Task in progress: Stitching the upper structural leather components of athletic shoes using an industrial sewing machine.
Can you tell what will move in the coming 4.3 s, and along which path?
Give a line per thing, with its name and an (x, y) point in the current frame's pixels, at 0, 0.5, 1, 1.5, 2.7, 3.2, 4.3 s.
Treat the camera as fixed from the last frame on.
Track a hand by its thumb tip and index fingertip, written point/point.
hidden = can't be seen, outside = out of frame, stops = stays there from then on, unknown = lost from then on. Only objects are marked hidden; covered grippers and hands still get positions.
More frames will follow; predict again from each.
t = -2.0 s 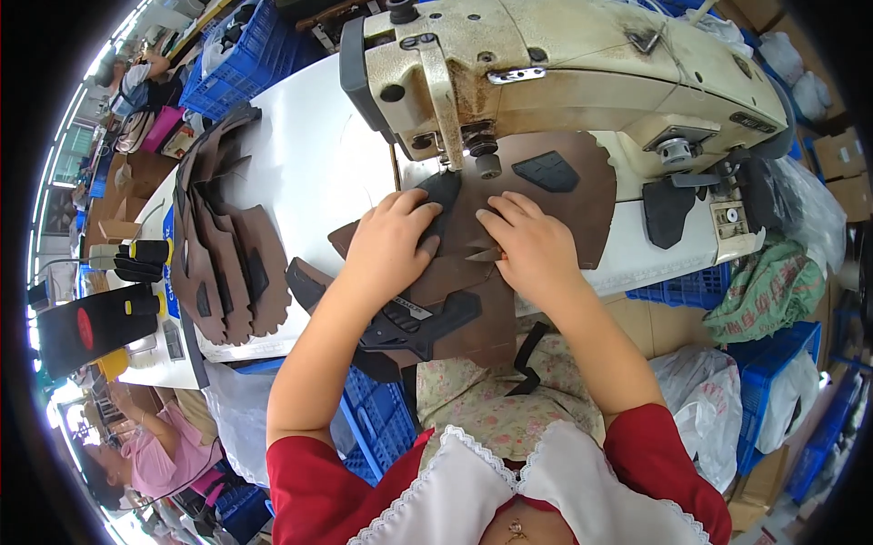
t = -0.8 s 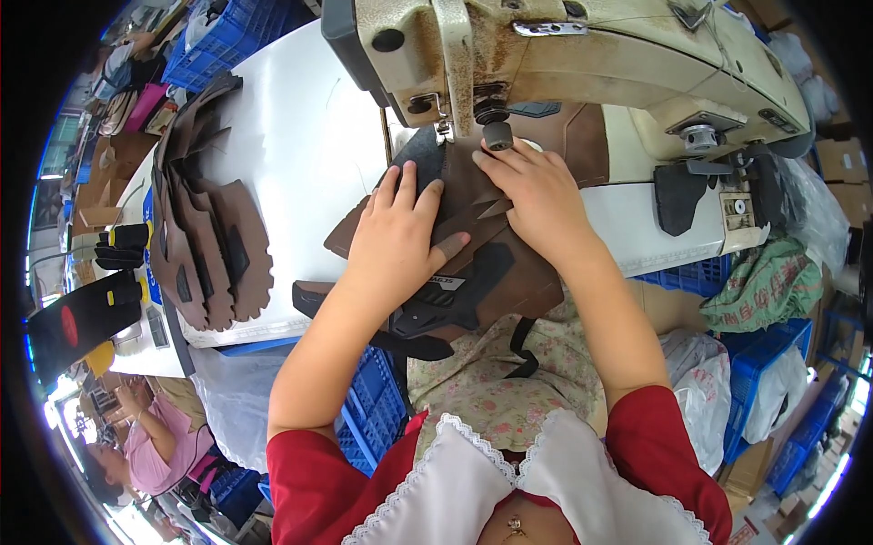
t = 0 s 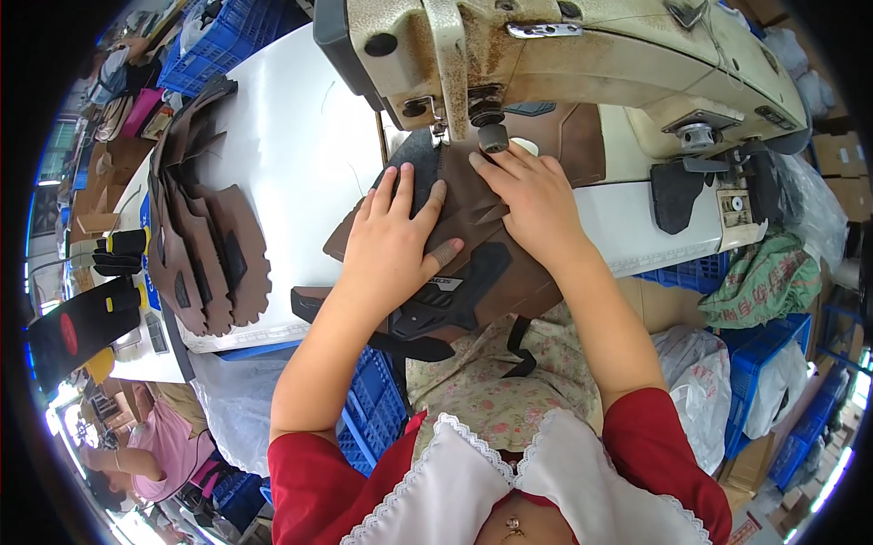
brown leather shoe upper with black overlays: (467, 204) (469, 205) (477, 199) (471, 199) (463, 194) (459, 180) (445, 182)
orange-handled thread snips: (496, 211) (498, 203) (510, 179) (510, 217) (508, 205) (492, 198) (474, 225)
right hand: (509, 192)/(481, 158) (510, 188)/(482, 152) (510, 170)/(483, 139) (514, 197)/(486, 172) (521, 190)/(483, 160) (499, 190)/(472, 152) (485, 204)/(465, 169)

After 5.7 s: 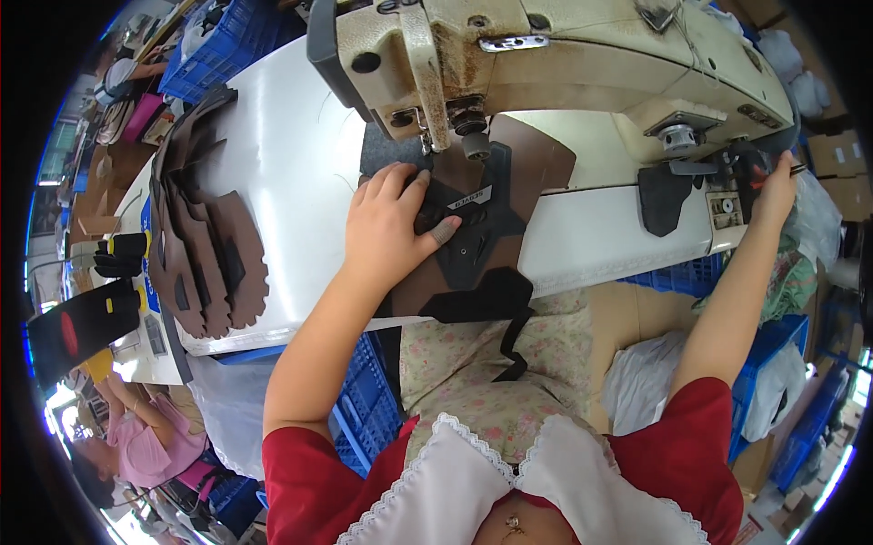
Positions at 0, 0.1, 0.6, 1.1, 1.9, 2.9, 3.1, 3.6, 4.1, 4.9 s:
brown leather shoe upper with black overlays: (457, 204) (459, 205) (459, 202) (458, 202) (440, 206) (438, 209) (438, 209) (439, 206) (437, 205) (442, 186)
orange-handled thread snips: (780, 172) (780, 166) hidden hidden (465, 216) (456, 214) (460, 215) (463, 227) (463, 218) (473, 205)
left hand: (447, 219)/(423, 173) (446, 220)/(421, 175) (451, 222)/(424, 177) (450, 223)/(422, 176) (444, 239)/(425, 181) (444, 239)/(419, 182) (422, 222)/(411, 178) (425, 219)/(422, 183) (420, 208)/(418, 175) (425, 186)/(415, 159)
right hand: (788, 152)/(782, 152) (787, 144)/(777, 145) (787, 84)/(791, 93) (795, 64)/(803, 77) (456, 211)/(450, 175) (443, 217)/(448, 180) (440, 220)/(447, 178) (443, 233)/(454, 183) (438, 227)/(449, 174) (451, 203)/(467, 165)

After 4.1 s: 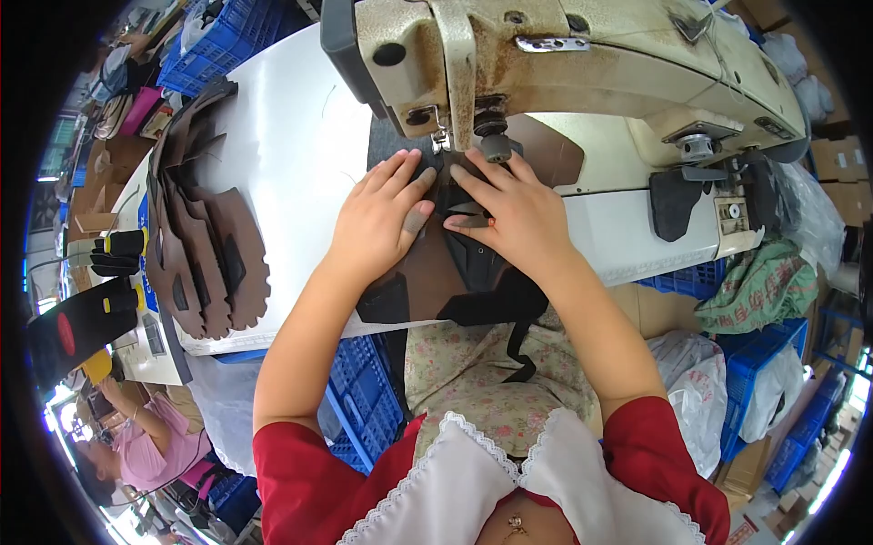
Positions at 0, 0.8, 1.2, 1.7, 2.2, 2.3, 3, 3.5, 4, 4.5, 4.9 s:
brown leather shoe upper with black overlays: (447, 204) (453, 185) (470, 177) (466, 166) (468, 166) (468, 166) (461, 176) (459, 178) stops
orange-handled thread snips: (475, 218) (485, 205) (518, 190) (437, 216) (434, 227) (434, 227) (477, 233) (473, 237) (472, 237) (473, 240) (467, 235)
left hand: (430, 206)/(428, 173) (435, 184)/(425, 156) (428, 182)/(423, 170) (411, 184)/(422, 161) (412, 185)/(419, 160) (410, 185)/(417, 159) (417, 190)/(419, 162) (385, 216)/(427, 176) (402, 199)/(439, 177) (398, 200)/(434, 175) (400, 192)/(430, 169)
right hand: (449, 227)/(461, 172) (462, 203)/(479, 163) (496, 197)/(490, 158) (453, 207)/(450, 189) (446, 212)/(438, 187) (449, 209)/(441, 187) (486, 231)/(460, 196) (481, 229)/(451, 197) (480, 232)/(451, 199) (483, 238)/(454, 201) (478, 232)/(448, 196)

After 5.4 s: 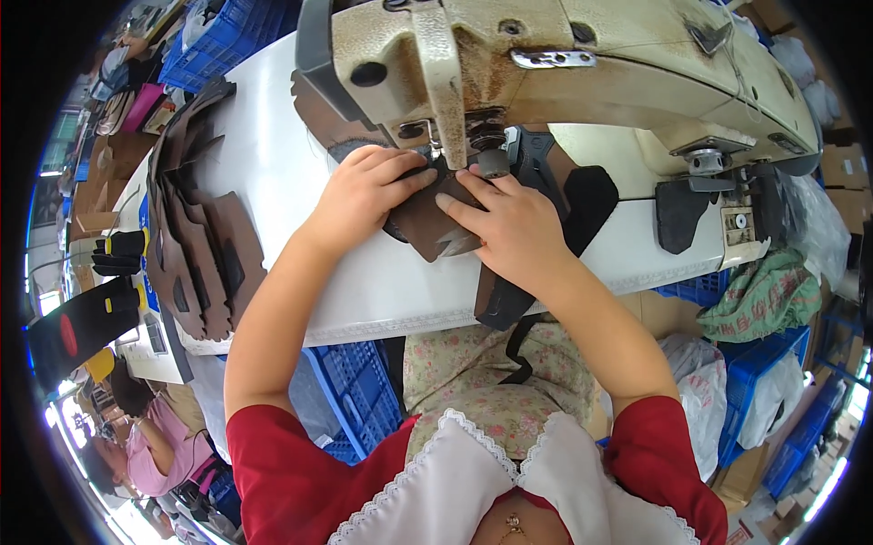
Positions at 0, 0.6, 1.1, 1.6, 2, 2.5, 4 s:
brown leather shoe upper with black overlays: (445, 183) (445, 183) (448, 184) (446, 181) (444, 180) (449, 175) (438, 166)
orange-handled thread snips: (464, 241) (455, 245) (452, 244) (451, 244) (448, 240) (433, 245) (452, 229)
left hand: (393, 194)/(429, 172) (389, 189)/(427, 170) (387, 187)/(425, 171) (387, 180)/(418, 166) (384, 176)/(414, 163) (388, 175)/(414, 162) (380, 165)/(410, 150)
right hand: (477, 238)/(442, 201) (474, 242)/(437, 202) (467, 243)/(436, 201) (470, 240)/(437, 201) (471, 235)/(441, 197) (452, 239)/(431, 203) (466, 225)/(432, 195)

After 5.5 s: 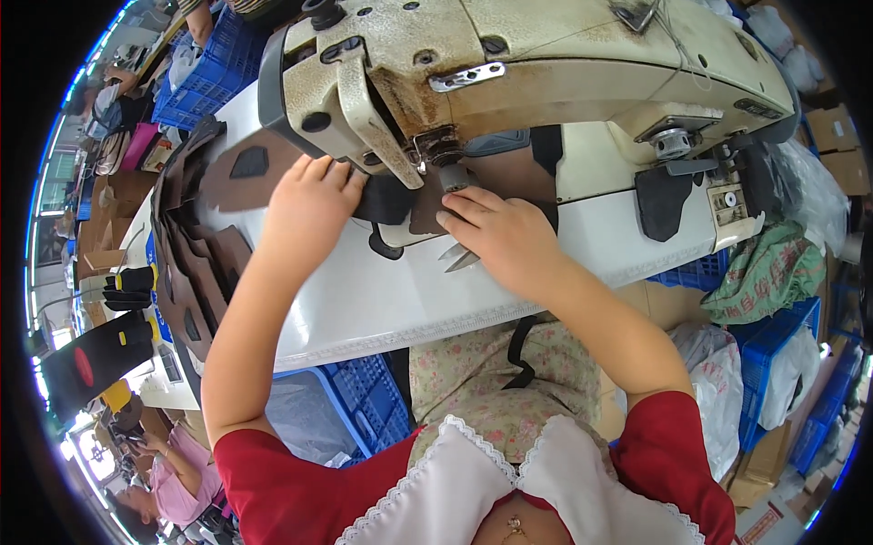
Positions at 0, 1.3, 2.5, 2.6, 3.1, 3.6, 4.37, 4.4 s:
brown leather shoe upper with black overlays: (416, 184) (375, 174) (372, 173) (372, 172) (369, 169) (361, 166) (349, 169) (350, 169)
orange-handled thread snips: (465, 255) (472, 236) (474, 230) (474, 226) (476, 221) (473, 206) (470, 196) (470, 196)
left hand: (340, 204)/(355, 172) (390, 230)/(412, 193) (388, 224)/(402, 204) (389, 222)/(401, 202) (373, 233)/(397, 210) (385, 222)/(404, 198) (391, 214)/(401, 192) (390, 214)/(400, 194)
right hand: (473, 238)/(450, 217) (481, 220)/(455, 206) (482, 213)/(455, 198) (482, 209)/(454, 195) (483, 206)/(457, 192) (479, 192)/(456, 183) (476, 182)/(451, 172) (476, 182)/(450, 171)

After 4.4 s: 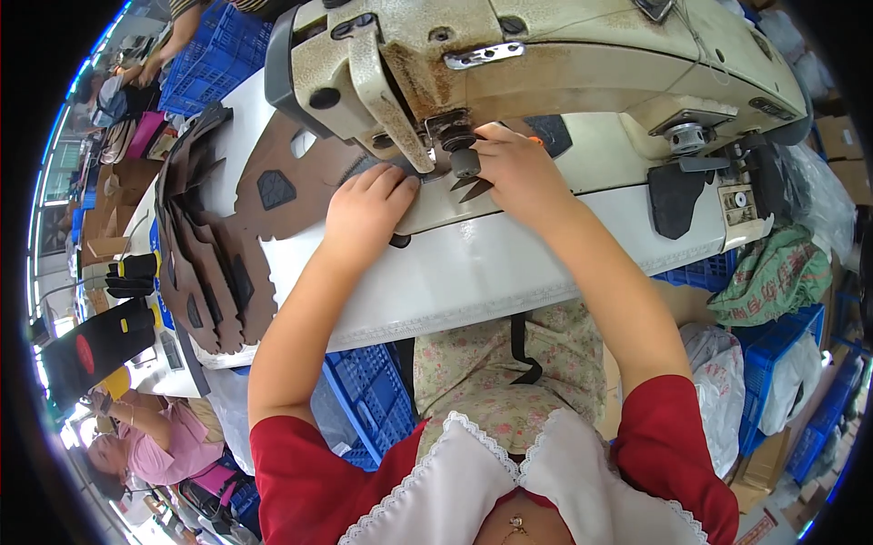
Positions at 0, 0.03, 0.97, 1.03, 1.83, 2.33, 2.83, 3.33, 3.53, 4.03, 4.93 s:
brown leather shoe upper with black overlays: (357, 155) (358, 155) (347, 154) (348, 154) (345, 151) (341, 156) (340, 155) (340, 153) (340, 153) (337, 152) (334, 142)
orange-handled thread snips: (480, 185) (481, 185) (482, 171) (483, 170) (483, 166) (482, 169) (482, 169) (482, 167) (482, 167) (481, 166) (786, 160)
left hand: (399, 201)/(409, 180) (398, 202)/(408, 181) (398, 190)/(415, 171) (398, 188)/(415, 169) (393, 182)/(412, 166) (392, 183)/(412, 167) (392, 184)/(412, 167) (391, 183)/(413, 166) (391, 184)/(413, 166) (390, 184)/(409, 166) (388, 173)/(400, 157)
right hand: (487, 171)/(461, 160) (486, 171)/(461, 159) (487, 157)/(459, 151) (486, 156)/(459, 150) (487, 155)/(458, 148) (484, 160)/(458, 151) (481, 157)/(456, 150) (482, 157)/(457, 148) (481, 157)/(457, 148) (480, 157)/(457, 149) (792, 129)/(780, 127)

